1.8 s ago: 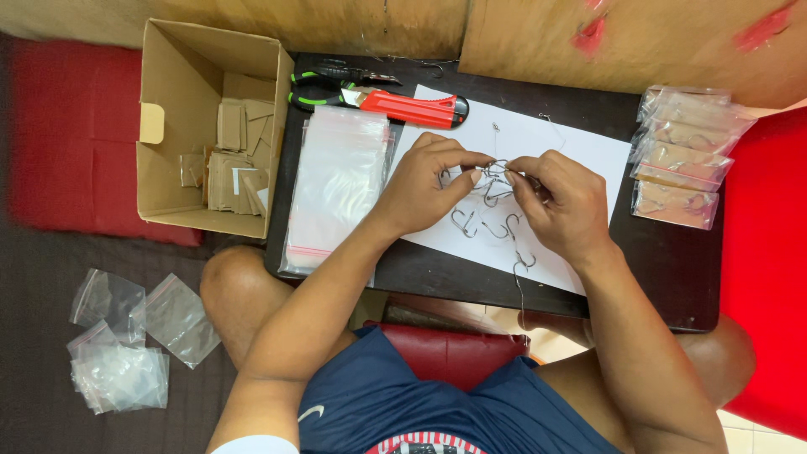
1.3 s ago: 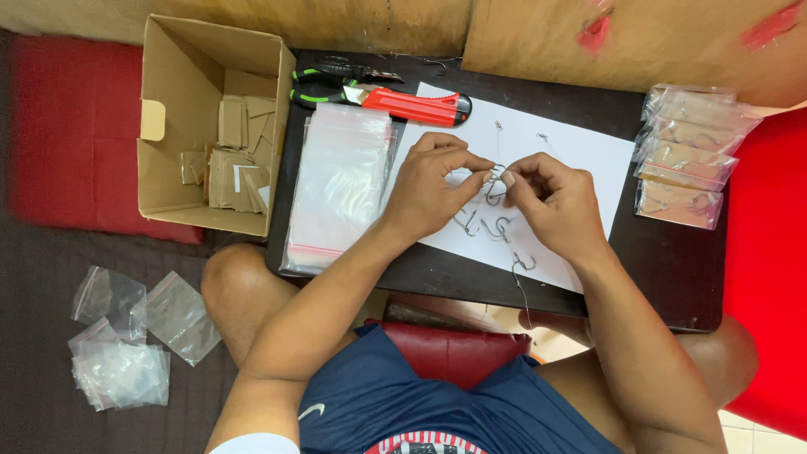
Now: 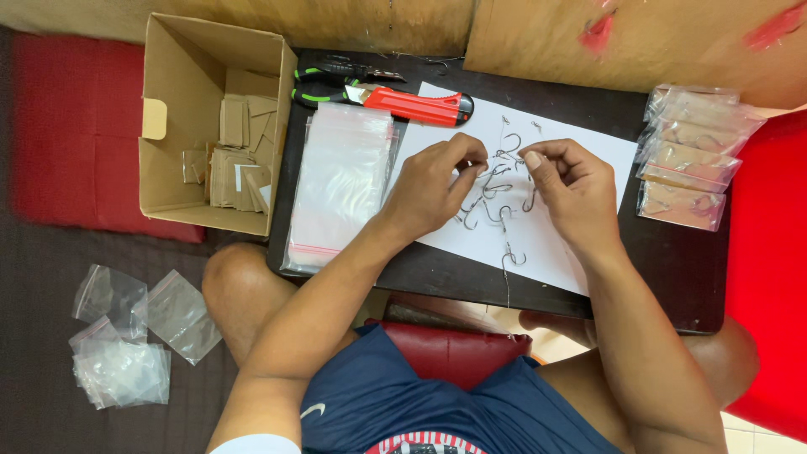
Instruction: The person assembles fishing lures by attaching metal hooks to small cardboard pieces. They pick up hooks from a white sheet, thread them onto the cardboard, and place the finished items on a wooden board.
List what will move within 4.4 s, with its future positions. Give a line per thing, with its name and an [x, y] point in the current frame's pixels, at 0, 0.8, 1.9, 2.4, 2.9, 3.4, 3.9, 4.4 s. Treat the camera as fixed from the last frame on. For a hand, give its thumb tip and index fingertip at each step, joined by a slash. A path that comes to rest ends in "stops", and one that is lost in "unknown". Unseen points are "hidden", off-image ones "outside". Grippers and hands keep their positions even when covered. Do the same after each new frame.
fishing line with metal hooks: [504, 161] [509, 171] [529, 165] [527, 165] [530, 166] [527, 165] [536, 160] [549, 160]
left hand: [477, 167]/[485, 160] [496, 177]/[500, 179] [504, 191]/[495, 193] [483, 193]/[489, 167] [504, 195]/[503, 187] [496, 183]/[493, 190] [494, 177]/[487, 181] [494, 186]/[489, 178]
right hand: [531, 152]/[527, 149] [521, 160]/[522, 157] [582, 135]/[583, 137] [578, 137]/[579, 139] [585, 133]/[583, 137] [576, 144]/[579, 140] [598, 140]/[602, 136] [624, 133]/[627, 128]

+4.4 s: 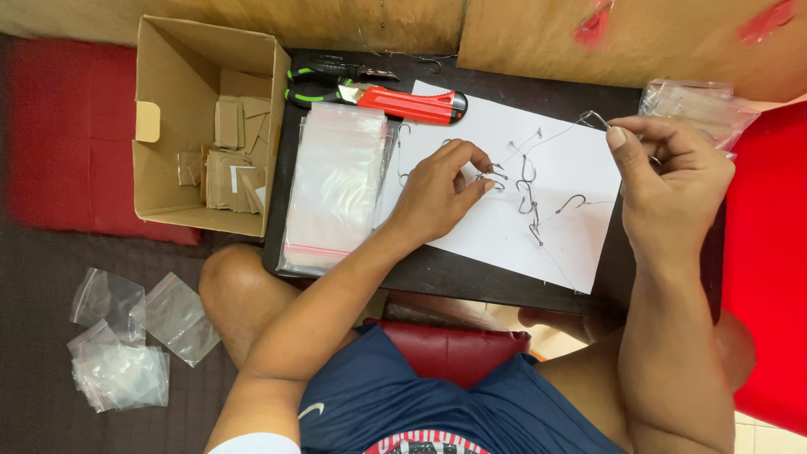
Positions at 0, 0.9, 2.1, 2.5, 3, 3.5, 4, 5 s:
fishing line with metal hooks: [542, 158] [564, 157] [575, 149] [573, 156] [548, 181] [533, 177] [507, 177] [534, 162]
left hand: [489, 184]/[483, 176] [497, 221]/[508, 201] [503, 206]/[521, 175] [520, 207]/[530, 172] [519, 190]/[530, 186] [491, 161]/[497, 156] [491, 171]/[492, 174] [437, 154]/[442, 144]
right hand: [617, 129]/[620, 124] [666, 105]/[658, 113] [663, 113]/[653, 116] [621, 136]/[611, 137] [668, 112]/[659, 115] [546, 177]/[546, 170] [526, 184]/[523, 175] [642, 146]/[637, 150]

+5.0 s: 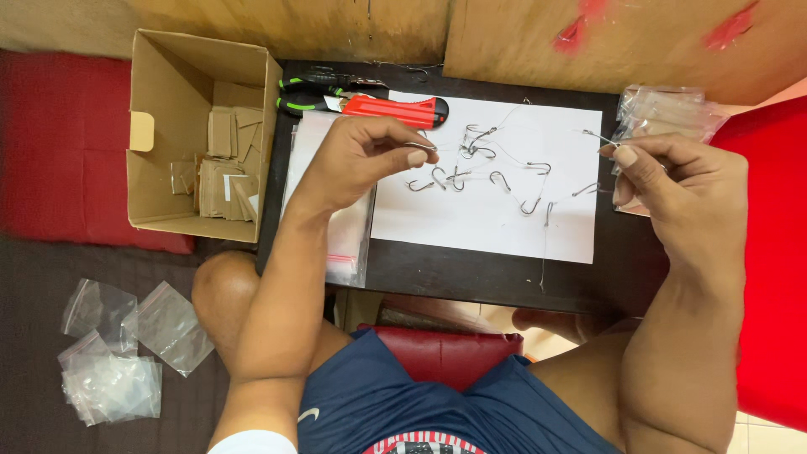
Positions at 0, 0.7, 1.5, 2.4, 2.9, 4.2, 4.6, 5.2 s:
fishing line with metal hooks: [517, 164] [480, 147] [473, 147] [446, 138] [450, 143] [422, 140] [420, 160] [434, 142]
left hand: [424, 158]/[428, 148] [360, 85]/[373, 95] [334, 81]/[344, 94] [222, 59]/[242, 70] [240, 62]/[252, 79] [159, 71]/[180, 75] [181, 62]/[201, 71] [159, 58]/[182, 64]
right hand: [617, 147]/[614, 151] [578, 153]/[566, 163] [555, 172]/[540, 182] [568, 173]/[549, 178] [576, 193]/[561, 195] [580, 190]/[568, 190] [559, 218]/[560, 229] [599, 194]/[582, 197]

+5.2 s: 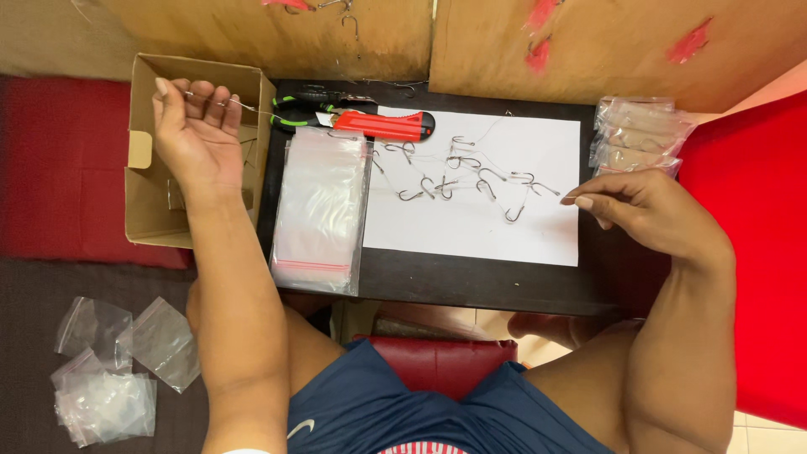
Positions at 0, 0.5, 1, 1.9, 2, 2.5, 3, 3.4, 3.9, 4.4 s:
fishing line with metal hooks: [422, 154] [426, 154] [452, 166] [599, 256] [587, 263] [616, 265] hidden [479, 241] [495, 188] [651, 76]
left hand: [161, 81]/[182, 87] [164, 89]/[184, 93] [193, 88]/[214, 94] [422, 219]/[425, 226] [423, 210]/[421, 211] [469, 186]/[466, 197] [382, 183]/[394, 197] [308, 143]/[320, 142] [390, 175]/[396, 164] [406, 202]/[406, 194]
right hand: [581, 200]/[566, 203] [614, 194]/[602, 187] [703, 135]/[687, 141] [798, 155]/[774, 155] [773, 170]/[748, 168] [694, 178]/[669, 179] [758, 158]/[723, 163] [717, 81]/[694, 72] [615, 164]/[603, 157] [587, 207]/[590, 201]

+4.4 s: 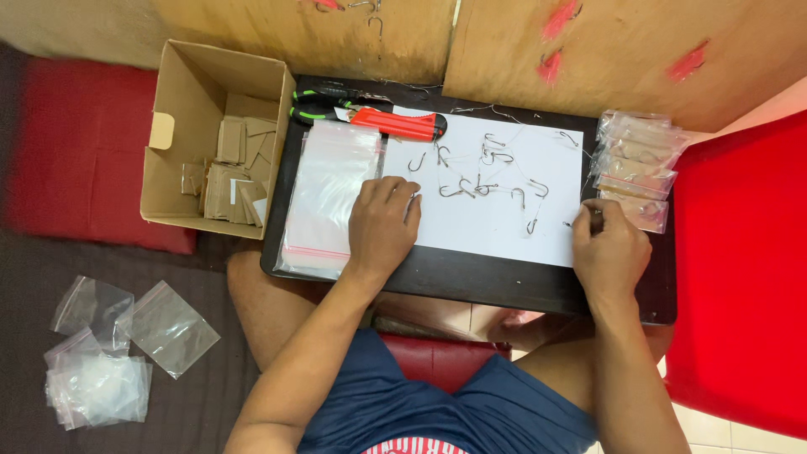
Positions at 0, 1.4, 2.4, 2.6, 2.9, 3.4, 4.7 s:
small brown cardboard piece: hidden hidden hidden hidden [333, 98] [440, 207] [429, 224]
left hand: [416, 196]/[417, 189] [347, 88]/[350, 81] [391, 108]/[396, 105] [370, 103]/[378, 104] [326, 80]/[322, 74] [429, 192]/[422, 180] [419, 222]/[416, 214]
right hand: [586, 213]/[589, 208] [495, 174]/[500, 175] [468, 192]/[469, 187] [473, 194]/[471, 188] [483, 197]/[481, 194] [462, 217]/[461, 201] [443, 227]/[436, 223]

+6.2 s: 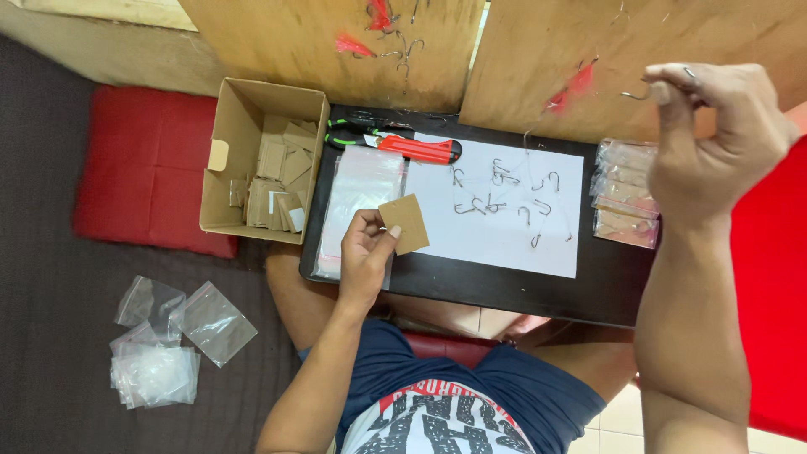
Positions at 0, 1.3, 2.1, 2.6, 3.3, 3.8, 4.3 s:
fishing line with metal hooks: [555, 126] [535, 209] [541, 207] [543, 207] [534, 206] stops
small brown cardboard piece: [405, 224] [483, 204] [448, 195] stops
left hand: [397, 229]/[388, 220] [459, 163]/[451, 168] [422, 68]/[367, 11] [425, 17]/outside [415, 19]/outside [387, 108]/[367, 66] [415, 130]/[408, 99]
right hand: [666, 69]/[665, 72] [524, 193]/[518, 192] [539, 166]/[537, 168] [551, 167]/[559, 167] outside unknown

